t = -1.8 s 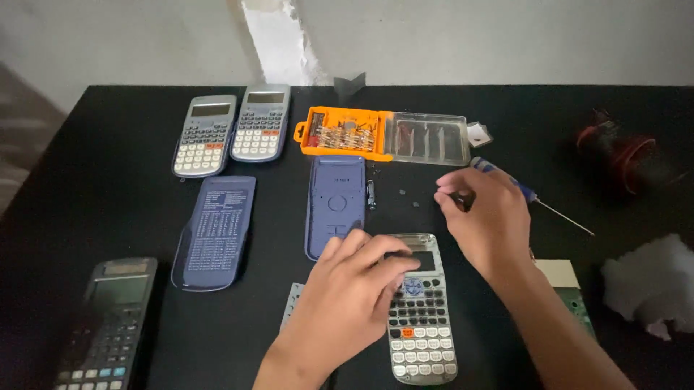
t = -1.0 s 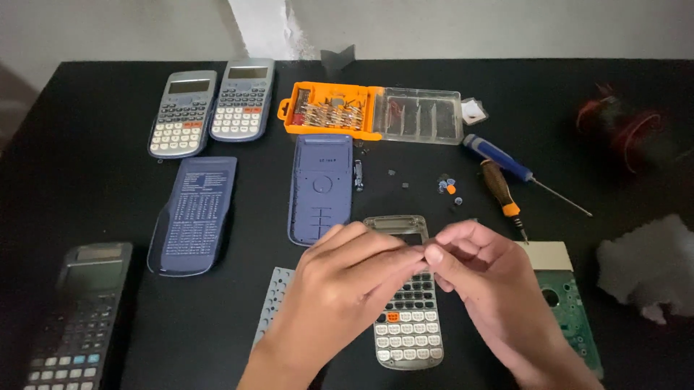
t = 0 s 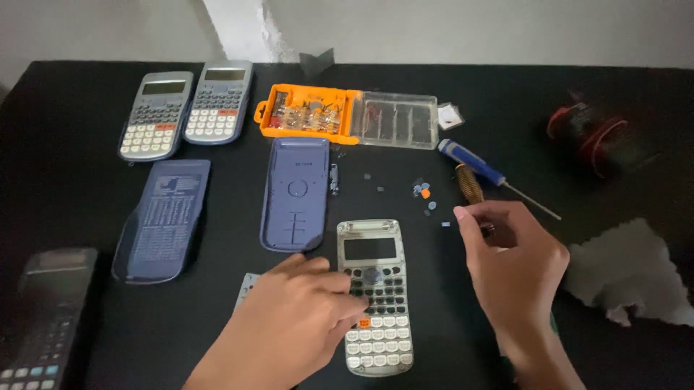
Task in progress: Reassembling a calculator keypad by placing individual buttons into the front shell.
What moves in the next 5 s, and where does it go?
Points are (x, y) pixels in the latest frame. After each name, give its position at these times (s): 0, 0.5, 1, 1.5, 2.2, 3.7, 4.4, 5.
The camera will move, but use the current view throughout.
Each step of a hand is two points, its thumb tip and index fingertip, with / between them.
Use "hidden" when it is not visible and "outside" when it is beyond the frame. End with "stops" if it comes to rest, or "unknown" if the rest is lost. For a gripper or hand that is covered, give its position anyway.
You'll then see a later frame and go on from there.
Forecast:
orange calculator button: (425, 194) (422, 203) (419, 213) (416, 223) hidden (366, 319) stops
left hand: (353, 322)/(354, 324) (363, 327)/(358, 322) (371, 324)/(372, 300) (366, 308)/(373, 286) (355, 277)/(376, 276) (359, 305)/(348, 317) (357, 282)/(359, 276) (353, 258)/(356, 271)
right hand: (463, 211)/(465, 214) (423, 230)/(428, 186) (425, 227)/(420, 207) (423, 226)/(415, 206) (397, 270)/(395, 240) (440, 239)/(432, 213) (429, 235)/(432, 212) (391, 275)/(384, 236)

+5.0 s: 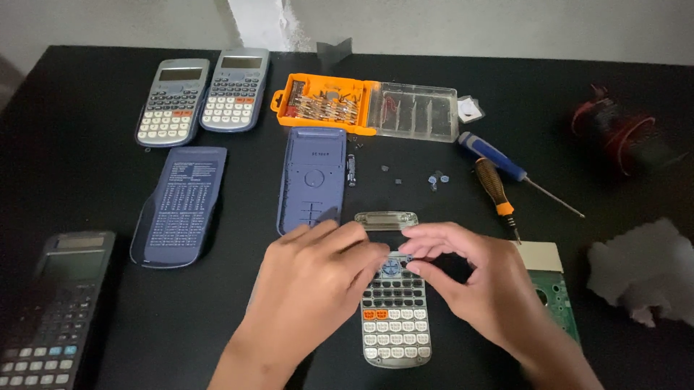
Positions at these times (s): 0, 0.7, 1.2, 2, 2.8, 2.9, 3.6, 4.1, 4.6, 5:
small blue oval button: (445, 179) (445, 179) (445, 179) (445, 179) (445, 179) (445, 179) (445, 179) (445, 179) (438, 199) (434, 216)
left hand: (371, 251)/(374, 264) (400, 284)/(396, 272) (406, 290)/(407, 261) (403, 282)/(391, 244) (408, 285)/(400, 247) (407, 285)/(399, 247) (406, 289)/(405, 248) (422, 300)/(409, 264) (410, 288)/(405, 258) (406, 284)/(404, 255)
right hand: (408, 270)/(402, 231) (408, 270)/(410, 232) (418, 260)/(415, 229) (417, 266)/(409, 252) (426, 254)/(426, 232) (427, 251)/(427, 237) (423, 251)/(417, 241) (434, 233)/(428, 224) (453, 199)/(427, 174) (456, 198)/(438, 187)

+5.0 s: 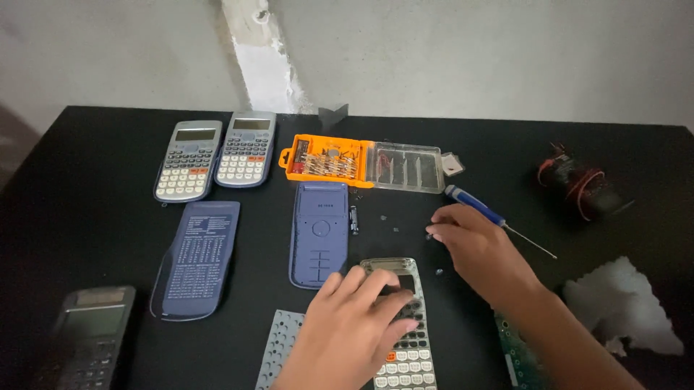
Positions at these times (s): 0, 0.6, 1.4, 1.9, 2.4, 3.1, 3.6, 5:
small blue oval button: (432, 262) (426, 290) (423, 279) (418, 276) hidden hidden hidden (375, 307)
small blue oval button: (429, 235) (417, 255) (397, 287) hidden hidden hidden hidden hidden
left hand: (412, 324)/(409, 297) (414, 315)/(414, 295) (372, 302)/(371, 303) (382, 307)/(408, 284) (359, 291)/(378, 279) (363, 280)/(377, 269) (362, 302)/(375, 290) (354, 302)/(375, 290)
right hand: (448, 243)/(432, 233) (431, 300)/(425, 276) (425, 291)/(424, 274) (420, 285)/(421, 272) (387, 319)/(386, 305) (390, 310)/(383, 296) (382, 315)/(390, 300) (381, 314)/(377, 304)

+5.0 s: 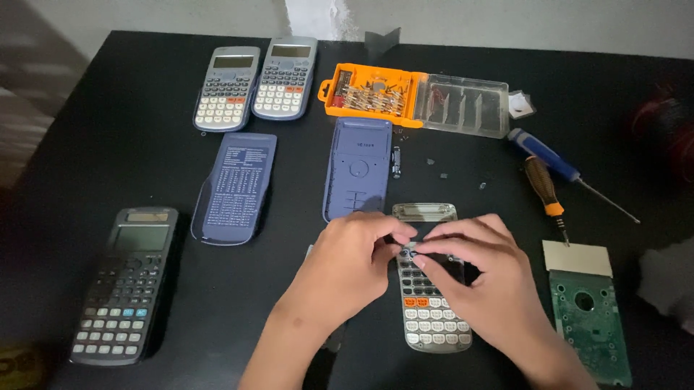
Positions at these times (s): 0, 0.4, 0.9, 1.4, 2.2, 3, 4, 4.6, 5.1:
small blue oval button: (412, 252) (413, 246) hidden hidden (436, 241) hidden (411, 254) stops
left hand: (391, 246)/(414, 236) (398, 254)/(416, 241) (400, 250)/(418, 250) (409, 243)/(428, 238) (430, 250)/(450, 227) (391, 256)/(396, 251) (400, 264)/(407, 250) (402, 255)/(402, 246) (398, 263)/(411, 249)
right hand: (419, 261)/(415, 250) (423, 255)/(420, 245) (418, 260)/(414, 248) (429, 252)/(427, 233) (440, 249)/(440, 230) (482, 224)/(476, 223) (533, 205)/(533, 201) (526, 204)/(525, 203) (536, 198)/(534, 195)

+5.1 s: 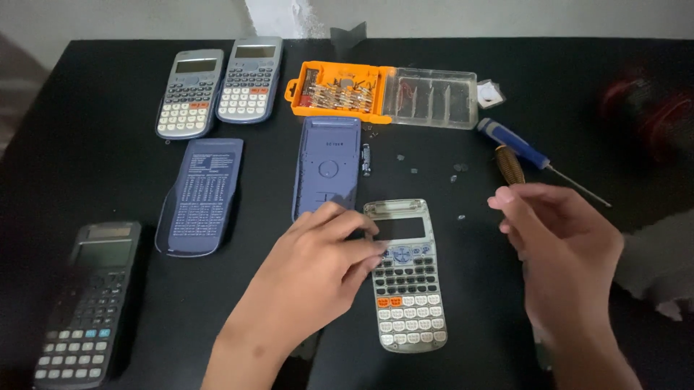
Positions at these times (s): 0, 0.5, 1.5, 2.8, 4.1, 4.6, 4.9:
small black calculator button: (413, 170) (413, 170) hidden (349, 172) (367, 189) (356, 179) (356, 179)
small black calculator button: (460, 167) (460, 167) (460, 167) hidden (434, 263) (435, 277) (435, 278)
left hand: (371, 265)/(383, 250) (379, 245)/(384, 236) (404, 180)/(419, 159) (335, 191)/(347, 172) (362, 194)/(367, 184) (352, 187)/(354, 173) (351, 188)/(353, 172)
right hand: (505, 190)/(504, 188) (467, 227)/(460, 198) (473, 211)/(470, 194) (436, 234)/(442, 209) (433, 277)/(431, 256) (436, 292)/(435, 272) (439, 289)/(425, 272)

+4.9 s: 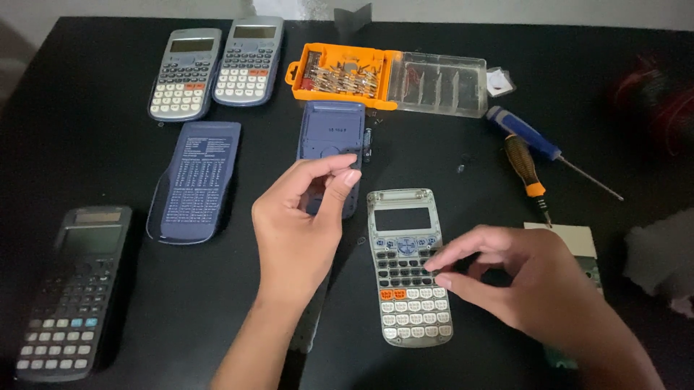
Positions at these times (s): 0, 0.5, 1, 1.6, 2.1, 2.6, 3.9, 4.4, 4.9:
small black calculator button: (356, 166) (358, 163) (360, 167) hidden hidden (454, 243) (455, 246) hidden hidden
left hand: (351, 175)/(353, 158) (355, 174)/(355, 156) (357, 175)/(362, 161) (393, 216)/(402, 202) (407, 247)/(444, 239) (416, 228)/(426, 184) (415, 240)/(428, 199) (416, 244)/(425, 217) (415, 249)/(398, 247)
right hand: (440, 284)/(425, 267) (443, 282)/(430, 274) (434, 286)/(421, 261) (451, 254)/(442, 234) (445, 257)/(445, 222) (456, 251)/(446, 221) (454, 258)/(443, 235) (466, 239)/(456, 234) (473, 235)/(477, 247)

